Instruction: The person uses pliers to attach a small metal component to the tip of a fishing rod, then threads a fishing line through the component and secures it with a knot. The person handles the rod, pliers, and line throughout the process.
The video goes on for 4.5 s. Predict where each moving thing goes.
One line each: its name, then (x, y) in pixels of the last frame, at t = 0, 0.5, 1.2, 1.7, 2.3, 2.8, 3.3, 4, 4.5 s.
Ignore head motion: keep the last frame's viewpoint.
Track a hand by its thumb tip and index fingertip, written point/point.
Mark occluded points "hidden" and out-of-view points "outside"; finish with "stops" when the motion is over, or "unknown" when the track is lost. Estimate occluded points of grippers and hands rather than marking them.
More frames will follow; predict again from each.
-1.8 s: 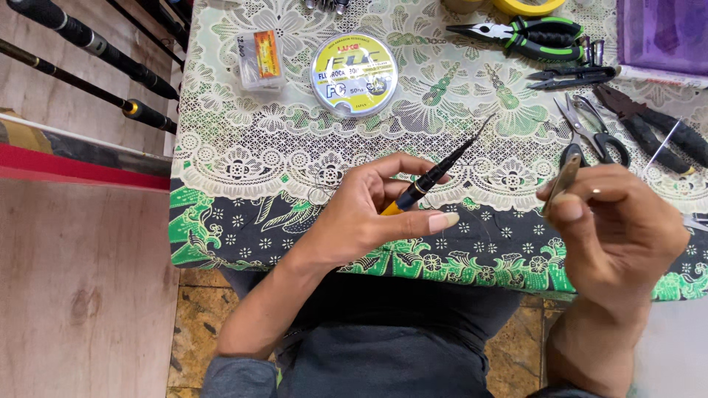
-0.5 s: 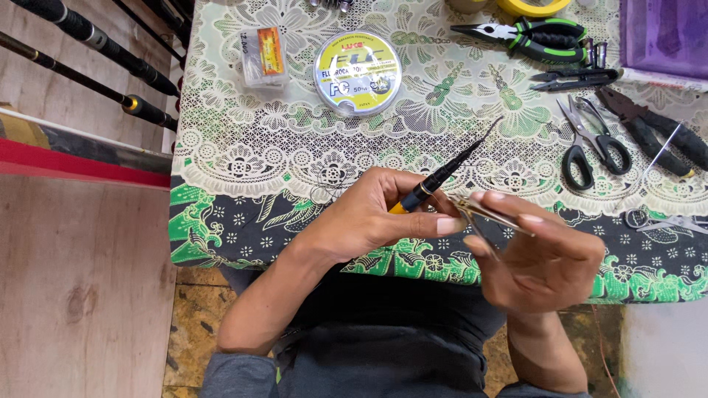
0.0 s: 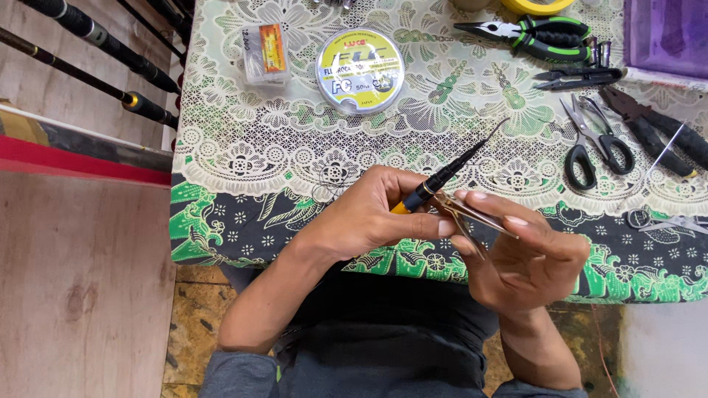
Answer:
black and yellow telescopic fishing rod: (426, 189) (426, 189) (418, 190) (406, 194) (404, 204) (401, 212) (414, 239) (421, 274) (369, 304)
metal nail clipper: (467, 219) (464, 218) (540, 199) (521, 202) (543, 238) (543, 238) (543, 238) hidden hidden
thin piece of fishing line: hidden hidden hidden (452, 239) (449, 217) (446, 227) (497, 243) hidden hidden
left hand: (453, 232)/(463, 219) (451, 231)/(462, 219) (451, 224)/(451, 220) (447, 220)/(445, 216) (438, 217)/(441, 203) (429, 226)/(429, 212) (454, 262)/(410, 265) (438, 295)/(432, 297) (344, 329)/(342, 324)
right hand: (457, 244)/(519, 228) (458, 244)/(515, 229) (536, 213)/(579, 169) (514, 202)/(533, 206) (473, 221)/(436, 183) (455, 228)/(452, 223) (537, 258)/(523, 245) (527, 235)/(511, 237) (541, 251)/(520, 247)

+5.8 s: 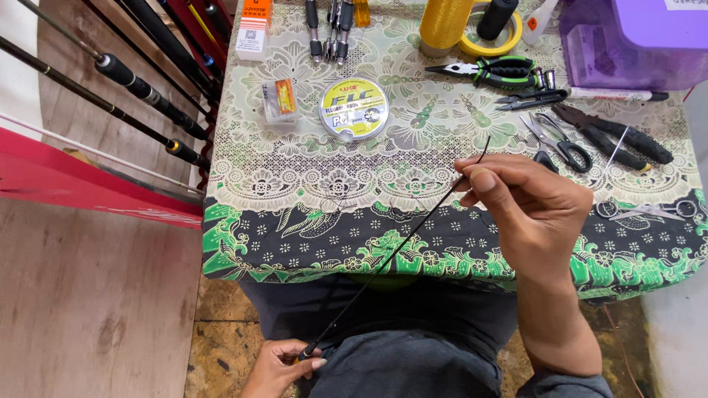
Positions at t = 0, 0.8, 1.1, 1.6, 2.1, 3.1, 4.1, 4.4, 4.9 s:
black and yellow telescopic fishing rod: (376, 274) (376, 275) (378, 276) (387, 270) (398, 247) (411, 203) stops
thin piece of fishing line: hidden hidden hidden hidden hidden (467, 169) (456, 182) stops
left hand: (322, 360)/(322, 354) (316, 370)/(317, 367) (313, 379)/(316, 371) (306, 368)/(311, 334) (396, 238)/(383, 188) (441, 175)/(441, 157) (436, 187)/(436, 166) (437, 186)/(437, 163) (439, 187)/(444, 163)
right hand: (477, 173)/(469, 175) (475, 175)/(467, 178) (479, 175)/(471, 178) (478, 180)/(470, 182) (471, 171)/(463, 178) (487, 175)/(490, 174) (470, 189)/(475, 193) (472, 190)/(477, 189) (478, 189)/(482, 189)

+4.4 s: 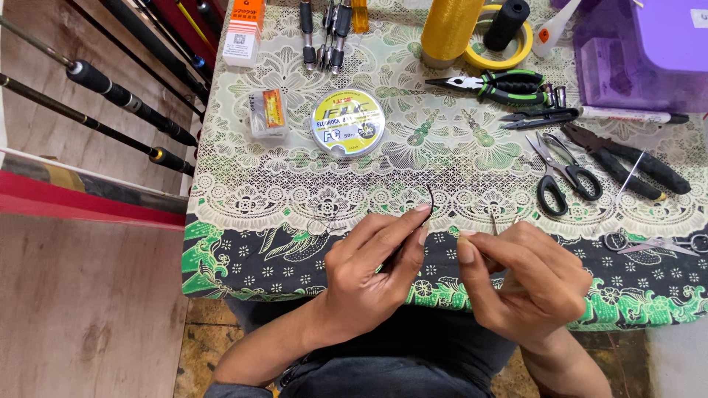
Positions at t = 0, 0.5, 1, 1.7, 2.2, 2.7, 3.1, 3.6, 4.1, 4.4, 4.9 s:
black and yellow telescopic fishing rod: (392, 261) (390, 256) (393, 259) (391, 261) (417, 232) (435, 236) (425, 235) (408, 216) (366, 209) (347, 214) (318, 214)
long thin metal needle: (631, 174) (631, 174) (631, 174) (631, 174) (631, 174) (631, 174) (631, 174) (631, 174) (633, 167) (611, 162) (409, 155)
thin piece of fishing line: (445, 230) (450, 230) (449, 231) (447, 230) (453, 227) (444, 233) (434, 237) (420, 226) (408, 216) (402, 215) hidden
left hand: (422, 232)/(422, 208) (425, 233)/(430, 208) (425, 230)/(419, 198) (425, 230)/(426, 207) (428, 238)/(433, 214) (426, 250)/(437, 229) (432, 246)/(433, 222) (411, 230)/(412, 209) (369, 224)/(366, 204) (352, 226)/(347, 209) (323, 225)/(315, 207)
right hand: (462, 238)/(468, 238) (469, 237)/(473, 237) (468, 243)/(474, 242) (464, 238)/(469, 237) (467, 234)/(473, 233) (448, 236)/(449, 236) (427, 245)/(429, 250) (488, 224)/(502, 203) (614, 188)/(636, 179) (601, 179)/(623, 167) (415, 157)/(422, 158)

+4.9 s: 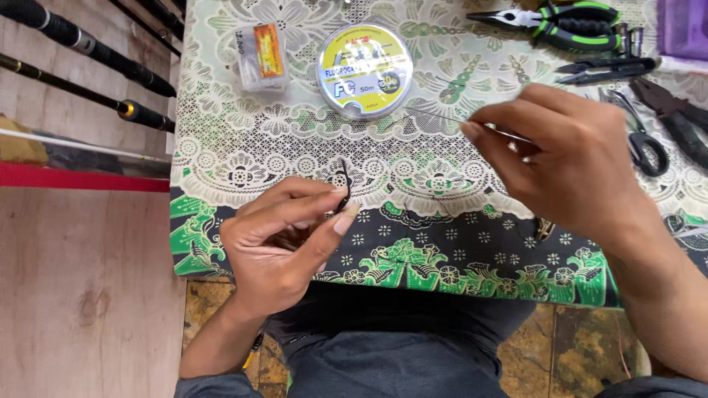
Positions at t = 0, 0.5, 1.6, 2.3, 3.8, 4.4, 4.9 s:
black and yellow telescopic fishing rod: (342, 205) (326, 196) (334, 195) (424, 211) (438, 213) (439, 212) (434, 210)
long thin metal needle: (459, 122) (393, 107) (391, 111) (495, 243) (506, 247) (523, 241) outside
thin piece of fishing line: hidden hidden hidden (445, 217) (460, 219) hidden hidden
left hand: (348, 219)/(338, 197) (332, 208)/(322, 186) (341, 208)/(331, 186) (425, 226)/(427, 202) (439, 227)/(442, 206) (436, 227)/(442, 206) (436, 224)/(436, 204)
right hand: (466, 125)/(475, 126) (403, 108)/(409, 107) (405, 111)/(415, 112) (516, 257)/(538, 250) (522, 259)/(543, 257) (542, 261)/(565, 255) (702, 179)/(698, 194)

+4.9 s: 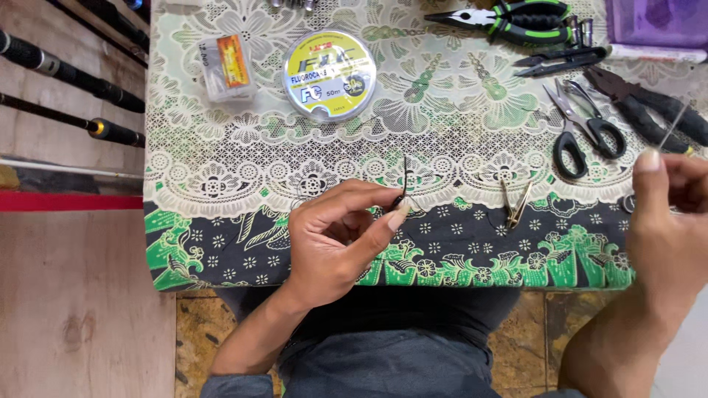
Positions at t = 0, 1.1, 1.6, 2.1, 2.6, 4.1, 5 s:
black and yellow telescopic fishing rod: (396, 202) (391, 202) (391, 206) (372, 234) (369, 236) (364, 239) (364, 239)
metal nail clipper: (514, 207) (514, 207) (508, 190) (522, 190) (493, 211) (445, 204) (499, 152)
long thin metal needle: (670, 129) (653, 130) stops
left hand: (400, 216)/(398, 197) (397, 213)/(395, 193) (394, 215)/(381, 183) (397, 209)/(387, 187) (397, 214)/(385, 188) (398, 212)/(381, 191) (395, 218)/(371, 182)
right hand: (652, 156)/(651, 170) (560, 179)/(576, 173) (507, 198)/(523, 205) (519, 193)/(522, 204) (508, 245)/(495, 167) (474, 243)/(426, 170) (485, 185)/(486, 110)

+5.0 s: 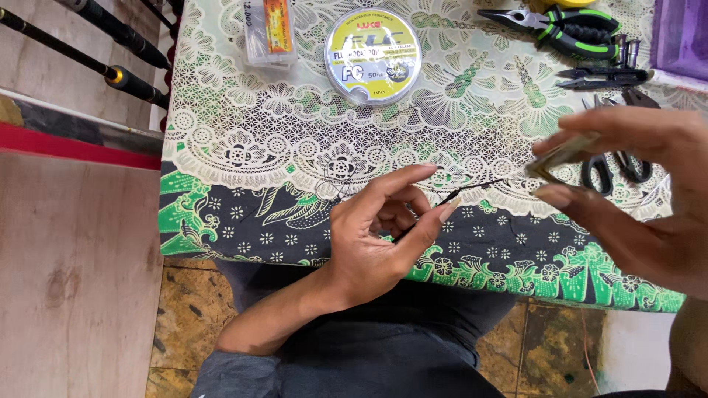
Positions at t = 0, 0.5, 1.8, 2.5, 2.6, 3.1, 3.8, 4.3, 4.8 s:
black and yellow telescopic fishing rod: (412, 229) (450, 203) (468, 197) (472, 233) (467, 229) (447, 217) (435, 204) (425, 206) (425, 206)
metal nail clipper: (561, 158) (496, 209) stops
thin piece of fishing line: hidden hidden (500, 207) (586, 186) (586, 181) (564, 175) (545, 165) (546, 164) (539, 163)
left hand: (447, 212)/(429, 171) (448, 216)/(454, 192) (468, 216)/(451, 210) (547, 189)/(521, 180) (542, 185)/(517, 177) (515, 172)/(498, 167) (500, 163)/(492, 165) (494, 158)/(490, 160) (493, 158)/(489, 162)
right hand: (546, 190)/(563, 112) (491, 214)/(505, 188) (529, 205)/(523, 205) (609, 191)/(603, 200) (607, 190)/(602, 202) (595, 184)/(596, 203) (577, 178)/(582, 199) (589, 178)/(591, 200) (573, 174)/(581, 197)

